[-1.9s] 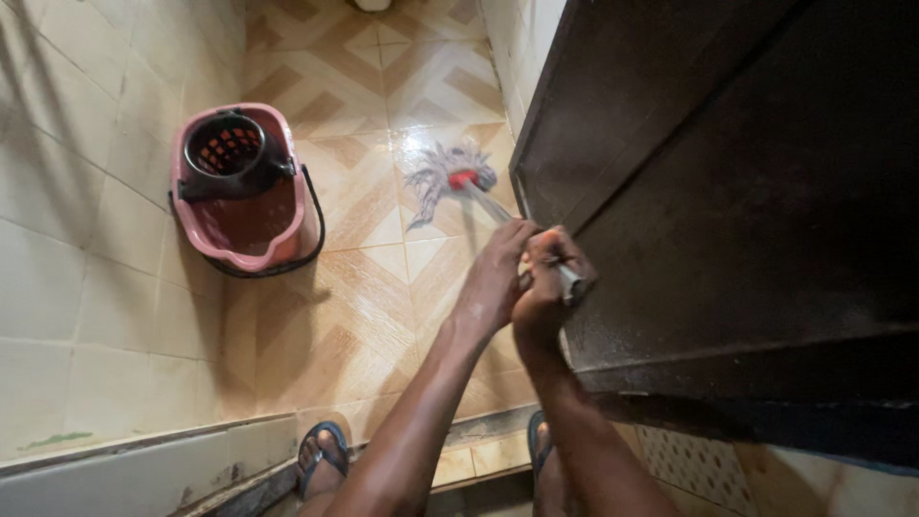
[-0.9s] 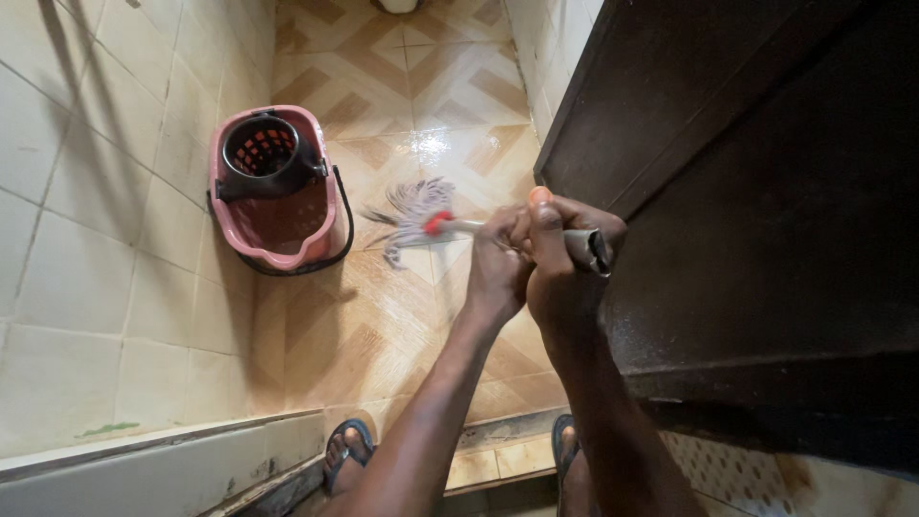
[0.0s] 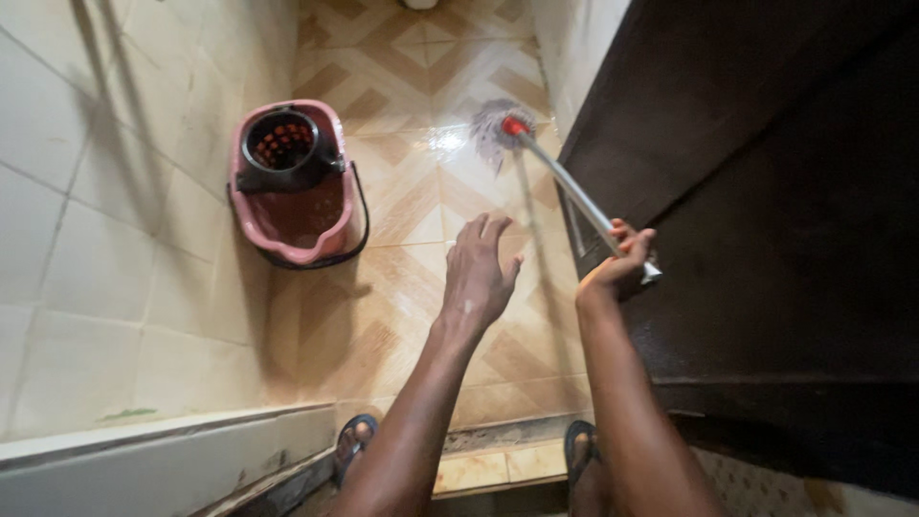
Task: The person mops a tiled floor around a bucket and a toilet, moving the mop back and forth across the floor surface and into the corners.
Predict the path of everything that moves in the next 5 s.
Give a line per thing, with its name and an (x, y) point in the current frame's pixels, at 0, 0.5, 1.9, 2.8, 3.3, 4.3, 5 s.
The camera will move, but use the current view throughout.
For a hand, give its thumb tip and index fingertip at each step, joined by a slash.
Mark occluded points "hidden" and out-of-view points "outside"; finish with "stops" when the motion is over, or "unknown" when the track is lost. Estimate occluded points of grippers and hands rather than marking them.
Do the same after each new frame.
string mop with red socket and metal handle: (544, 158) (401, 180) (437, 192) (470, 187) (481, 178) (512, 185) (538, 172)
left hand: (518, 261)/(505, 221) (459, 256)/(439, 220) (446, 255)/(417, 205) (467, 252)/(446, 198) (474, 248)/(453, 199) (486, 251)/(473, 198) (484, 255)/(472, 203)
right hand: (644, 228)/(635, 233) (510, 217)/(502, 225) (494, 216)/(485, 233) (525, 200)/(512, 232) (530, 193)/(518, 221) (575, 178)/(556, 215) (613, 190)/(592, 211)

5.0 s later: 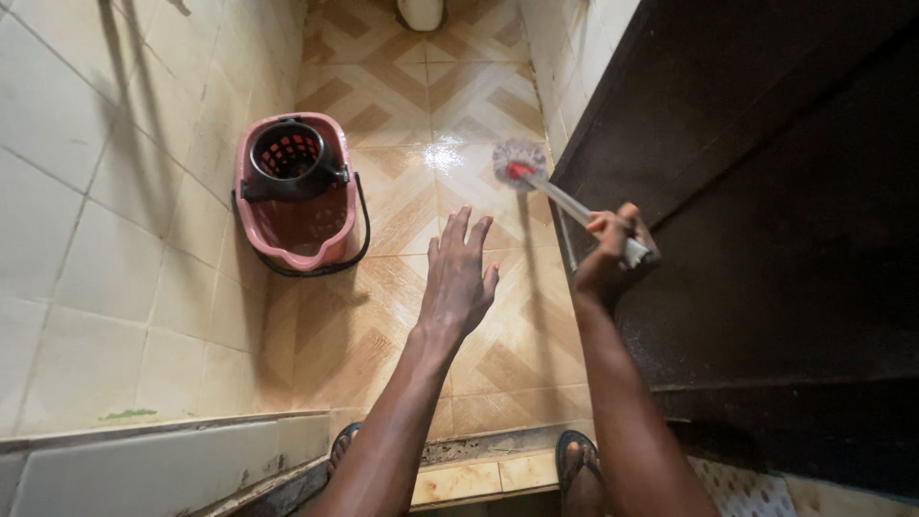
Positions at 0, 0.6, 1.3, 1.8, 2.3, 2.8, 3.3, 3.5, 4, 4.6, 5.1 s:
string mop with red socket and metal handle: (549, 190) (498, 179) (451, 201) (468, 202) (478, 208) (469, 200) (484, 208) (460, 170) (493, 221) (476, 181) (493, 219)
left hand: (494, 267)/(484, 216) (496, 265)/(486, 214) (481, 266)/(461, 209) (468, 272)/(455, 211) (478, 269)/(460, 209) (482, 268)/(458, 199) (484, 269)/(461, 202) stops
right hand: (621, 210)/(599, 229) (634, 228)/(611, 246) (521, 229)/(505, 242) (528, 198)/(516, 220) (559, 203)/(540, 231) (515, 204)/(507, 222) (551, 207)/(537, 229) (504, 228)/(501, 228) (560, 198)/(541, 230) (498, 208)/(508, 214) (565, 200)/(547, 235)

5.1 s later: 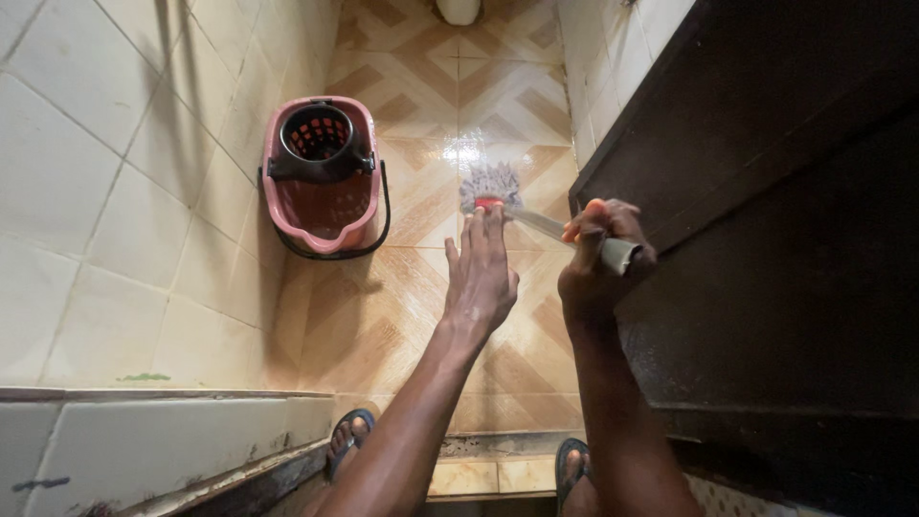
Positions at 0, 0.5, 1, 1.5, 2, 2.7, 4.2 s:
string mop with red socket and metal handle: (523, 217) (503, 165) (497, 194) (506, 231) (506, 237) (438, 245) (549, 234)
left hand: (508, 269)/(491, 200) (509, 270)/(495, 206) (510, 257)/(510, 241) (528, 288)/(527, 278) (537, 299)/(518, 291) (542, 319)/(484, 306) (572, 310)/(506, 283)
right hand: (598, 205)/(574, 238) (515, 233)/(522, 230) (502, 262)/(507, 256) (519, 314)/(519, 292) (538, 292)/(524, 292) (491, 327)/(479, 309) (542, 293)/(534, 289)

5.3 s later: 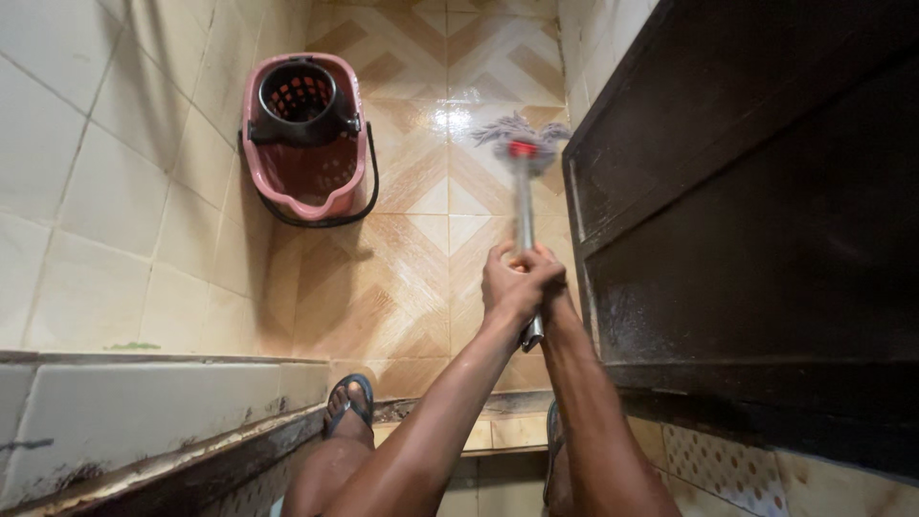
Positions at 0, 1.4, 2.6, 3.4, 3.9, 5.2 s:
string mop with red socket and metal handle: (523, 187) (443, 195) (464, 181) (548, 207) (609, 211) (613, 37)
left hand: (560, 266)/(508, 247) (540, 262)/(482, 252) (534, 256)/(502, 245) (529, 245)/(546, 250) (561, 279)/(538, 232) (570, 12)/outside
right hand: (534, 249)/(515, 255) (486, 260)/(478, 269) (492, 250)/(481, 251) (558, 249)/(547, 234) (602, 236)/(592, 246) outside

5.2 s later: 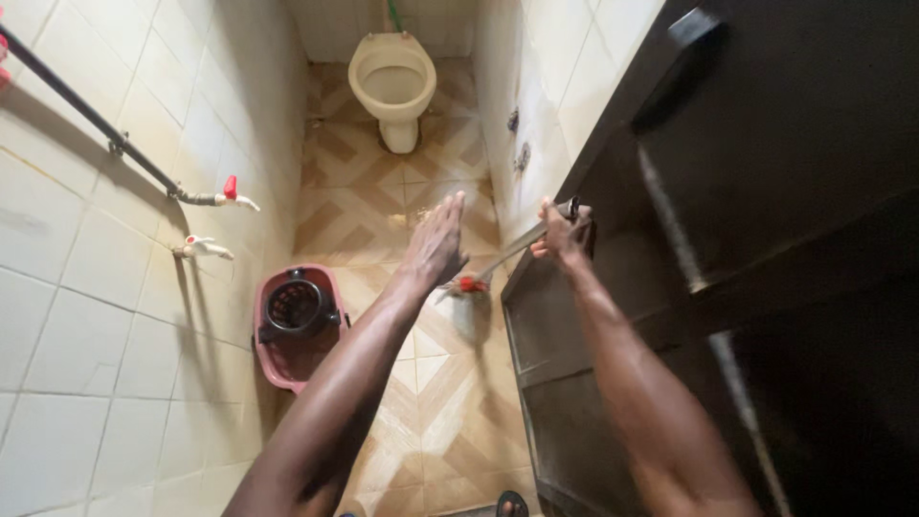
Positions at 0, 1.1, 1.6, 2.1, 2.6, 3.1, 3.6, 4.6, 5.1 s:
string mop with red socket and metal handle: (497, 263) (522, 170) (515, 199) (451, 218) (516, 185) (508, 233) (470, 188) (493, 249) (502, 194)
left hand: (469, 256)/(457, 191) (463, 255)/(448, 195) (456, 271)/(447, 210) (427, 271)/(417, 209) (449, 286)/(444, 224) (453, 301)/(442, 243) (445, 308)/(431, 254) (475, 322)/(469, 267) (474, 314)/(466, 254)
right hand: (543, 192)/(539, 209) (546, 180)/(536, 183) (586, 193)/(582, 195) (478, 266)/(474, 263) (549, 214)/(549, 211) (591, 291)/(578, 286) (475, 261)/(473, 256) (514, 352)/(515, 342) (521, 246)/(526, 244)

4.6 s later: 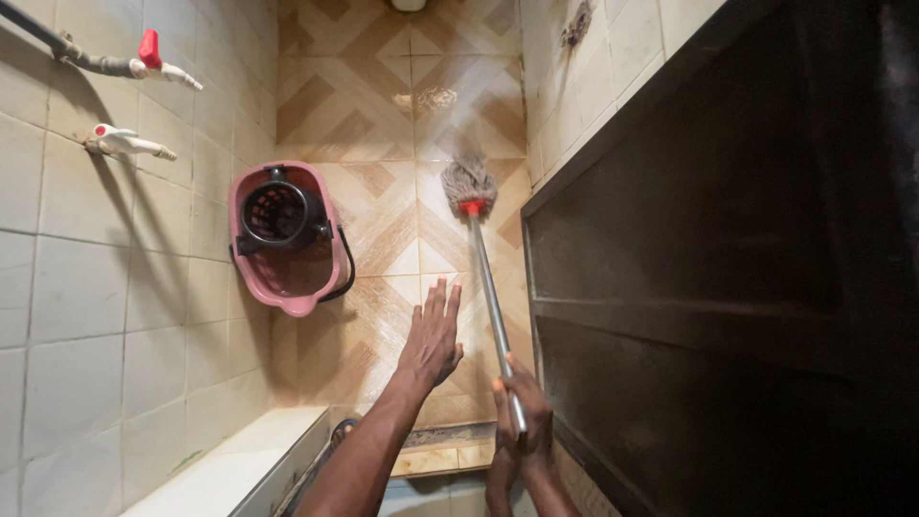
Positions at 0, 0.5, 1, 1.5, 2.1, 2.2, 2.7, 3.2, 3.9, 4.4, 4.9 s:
string mop with red socket and metal handle: (482, 263) (496, 200) (490, 282) (504, 217) (479, 296) (488, 270) (506, 227) (515, 248) (478, 298) (463, 160) (457, 279)
left hand: (459, 346)/(454, 284) (458, 339)/(451, 273) (466, 345)/(465, 279) (458, 356)/(454, 291) (455, 360)/(455, 294) (459, 356)/(457, 291) (459, 360)/(457, 295) (453, 350)/(449, 285) (447, 359)/(440, 293) (428, 366)/(414, 301) (431, 365)/(414, 303)
right hand: (500, 386)/(502, 374) (516, 266)/(522, 261) (522, 382)/(523, 366) (539, 267)/(539, 263) (518, 398)/(516, 379) (518, 347)/(517, 333) (527, 299)/(529, 286) (548, 344)/(552, 323) (530, 399)/(528, 382) (484, 206)/(489, 204) (466, 365)/(467, 361)

